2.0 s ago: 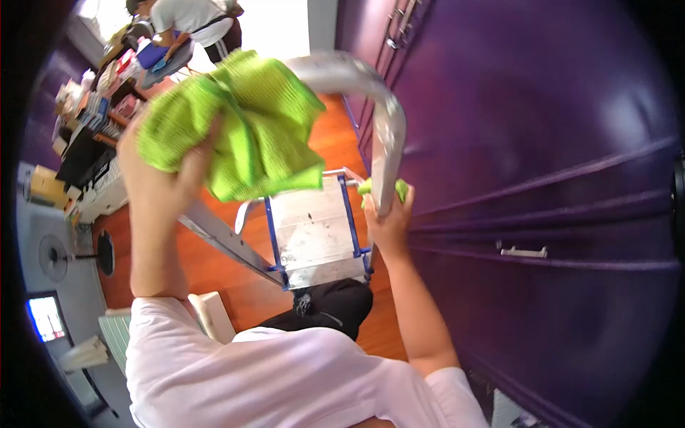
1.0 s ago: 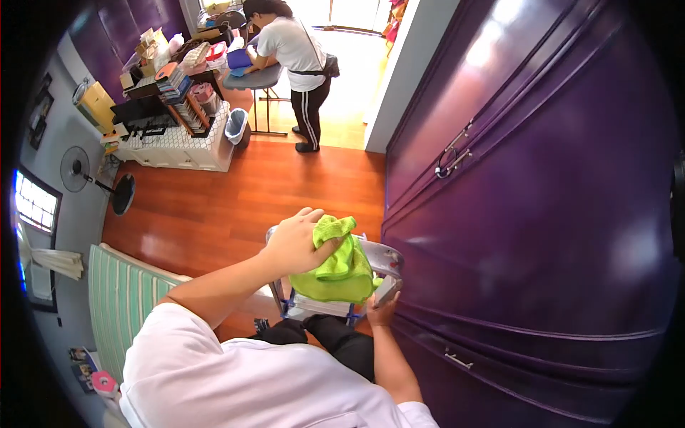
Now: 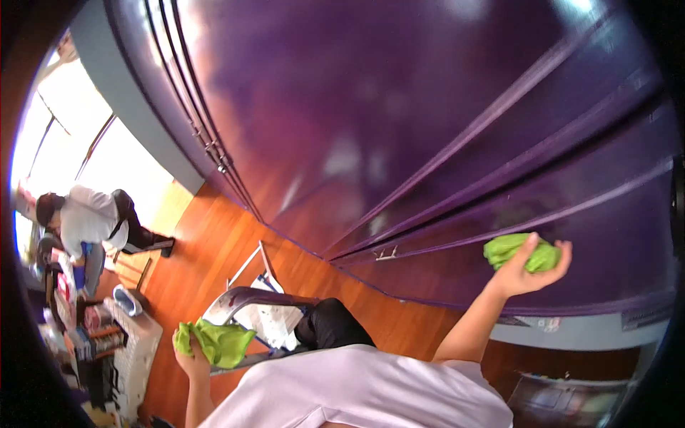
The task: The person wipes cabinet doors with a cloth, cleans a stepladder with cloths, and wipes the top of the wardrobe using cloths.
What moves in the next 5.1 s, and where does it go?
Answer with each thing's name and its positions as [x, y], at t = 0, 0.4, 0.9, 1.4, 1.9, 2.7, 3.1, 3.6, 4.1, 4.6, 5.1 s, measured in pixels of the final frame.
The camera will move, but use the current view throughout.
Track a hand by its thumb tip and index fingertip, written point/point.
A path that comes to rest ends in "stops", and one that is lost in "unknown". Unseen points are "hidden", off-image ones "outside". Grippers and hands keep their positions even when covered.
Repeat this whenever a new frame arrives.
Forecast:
yellow-green cloth: [217, 342] [216, 340] [213, 342] [208, 339] [198, 315] hidden hidden hidden hidden hidden hidden
green cloth: [518, 253] [524, 239] [527, 237] [536, 237] [625, 252] hidden hidden hidden hidden hidden hidden
left hand: [190, 335]/[188, 329] [194, 336]/[189, 329] [192, 333]/[188, 327] [187, 325]/[187, 325] [170, 284]/[183, 279] unknown
right hand: [528, 230]/[562, 238] [544, 201]/[587, 205] [543, 202]/[587, 205] [545, 210]/[588, 209] [644, 252]/[646, 253] unknown

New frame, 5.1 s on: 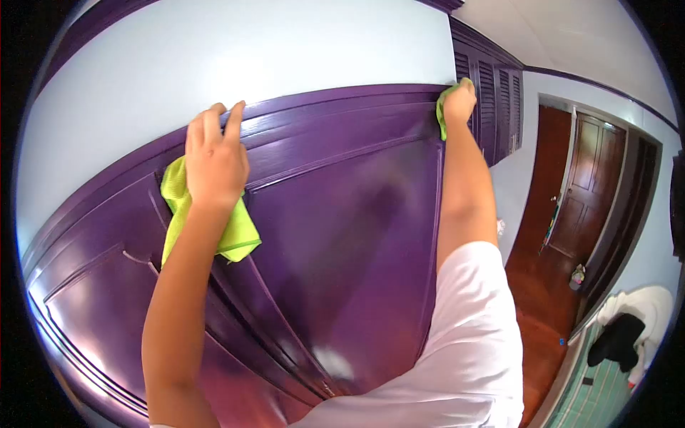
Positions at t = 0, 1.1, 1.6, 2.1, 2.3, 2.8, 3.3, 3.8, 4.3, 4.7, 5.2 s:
yellow-green cloth: [227, 223] [277, 140] [275, 142] [188, 253] [161, 274] [162, 306] [183, 304] [230, 248] [332, 182] [361, 165] [363, 168]
green cloth: [446, 109] [444, 99] [416, 110] [218, 181] [179, 200] [176, 228] [208, 217] [289, 210] [405, 149] [434, 134] [442, 134]
left hand: [227, 142]/[240, 102] [347, 109]/[369, 86] [344, 108]/[359, 84] [178, 153]/[174, 115] [137, 181]/[123, 137] [153, 208]/[142, 169] [161, 227]/[133, 173] [259, 170]/[267, 120] [387, 139]/[398, 110] [410, 131]/[414, 107] [411, 136]/[416, 113]
right hand: [457, 86]/[461, 80] [448, 78]/[450, 75] [415, 87]/[412, 75] [192, 133]/[182, 116] [144, 156]/[133, 139] [169, 200]/[168, 162] [160, 187]/[149, 167] [268, 142]/[269, 122] [409, 112]/[409, 98] [438, 104]/[440, 96] [445, 103]/[451, 96]

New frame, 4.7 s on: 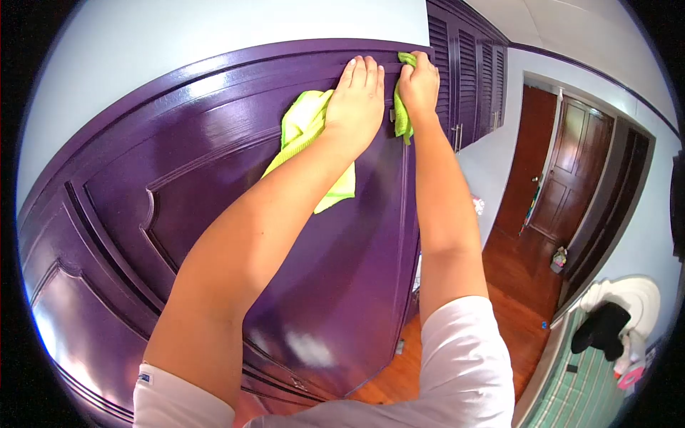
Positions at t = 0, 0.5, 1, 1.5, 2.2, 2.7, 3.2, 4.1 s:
yellow-green cloth: [307, 139] [311, 143] [238, 185] [179, 270] [128, 336] [145, 372] [128, 353] [122, 300]
green cloth: [404, 102] [414, 102] [330, 125] [226, 133] [93, 211] [77, 272] [56, 261] [54, 213]
left hand: [370, 95]/[376, 65] [370, 101]/[378, 73] [296, 120]/[299, 73] [179, 176]/[167, 122] [81, 250]/[42, 199] [79, 285]/[53, 249] [55, 268]/[46, 260] [88, 170]/[75, 167]
right hand: [408, 65]/[412, 56] [418, 65]/[425, 59] [323, 76]/[321, 56] [188, 105]/[188, 79] [79, 160]/[76, 136] [61, 246]/[53, 203] [112, 307]/[83, 283] [83, 274]/[84, 265]

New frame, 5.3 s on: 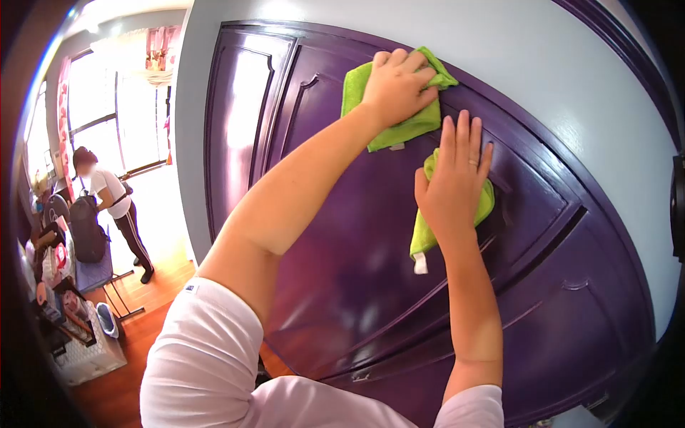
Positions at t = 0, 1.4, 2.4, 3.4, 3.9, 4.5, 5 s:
yellow-green cloth: [439, 214] [366, 153] [381, 263] [404, 250] [399, 263] [413, 314] [484, 329]
green cloth: [394, 105] [302, 64] [293, 156] [324, 92] [416, 130] [503, 205] [542, 249]
left hand: [433, 89]/[425, 79] [313, 32]/[306, 28] [300, 108]/[312, 112] [355, 89]/[347, 78] [450, 155]/[456, 139] [505, 236]/[524, 240] [540, 260]/[546, 259]
right hand: [424, 163]/[450, 118] [334, 110]/[346, 83] [376, 210]/[377, 185] [390, 206]/[394, 190] [393, 218]/[396, 203] [405, 276]/[411, 263] [519, 316]/[532, 301]

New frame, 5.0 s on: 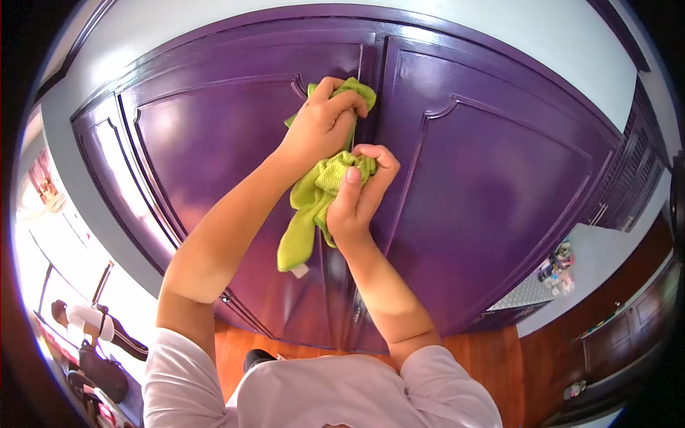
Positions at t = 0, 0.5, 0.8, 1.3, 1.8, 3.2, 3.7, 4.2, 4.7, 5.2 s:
yellow-green cloth: [316, 203] [359, 207] [373, 196] [373, 166] [402, 156] [401, 181] [349, 198] [289, 190] [228, 195] [186, 189]
green cloth: [345, 98] [400, 139] [415, 146] [474, 127] [565, 160] [581, 166] [457, 123] [415, 73] [266, 51] [265, 52]
left hand: [348, 109]/[361, 104] [358, 177]/[407, 117] [364, 147]/[410, 107] [421, 132]/[431, 108] [447, 149]/[484, 114] [456, 161]/[489, 117] [392, 155]/[407, 102] [326, 130]/[322, 70] [245, 133]/[226, 88] [188, 125]/[165, 87]
right hand: [342, 170]/[362, 149] [415, 170]/[430, 142] [417, 139]/[425, 119] [452, 119]/[460, 97] [559, 152]/[567, 140] [587, 155]/[593, 154] [429, 113]/[427, 96] [379, 54]/[379, 34] [212, 49]/[217, 50] [217, 49]/[220, 49]

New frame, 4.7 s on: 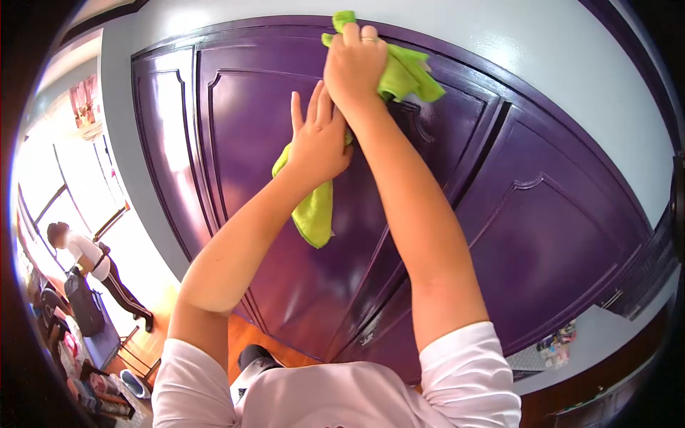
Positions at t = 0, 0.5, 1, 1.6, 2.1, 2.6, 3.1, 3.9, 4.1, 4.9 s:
yellow-green cloth: [310, 203] [258, 178] [182, 176] [188, 196] [216, 246] [256, 329] [234, 363] [233, 382] stops
green cloth: [394, 71] [396, 72] [237, 39] [222, 48] [233, 186] [258, 272] [261, 324] [262, 347] stops
left hand: [344, 145]/[342, 92] [280, 113]/[267, 62] [189, 124]/[177, 89] [191, 149]/[179, 116] [211, 198]/[199, 165] [249, 287]/[240, 272] [237, 331]/[230, 327] [250, 386]/[231, 378] stops
right hand: [338, 45]/[342, 47] [344, 47]/[346, 48] [198, 40]/[204, 39] [183, 54]/[183, 43] [237, 168]/[238, 157] [260, 254]/[256, 248] [255, 318]/[243, 307] [263, 371]/[251, 360] stops

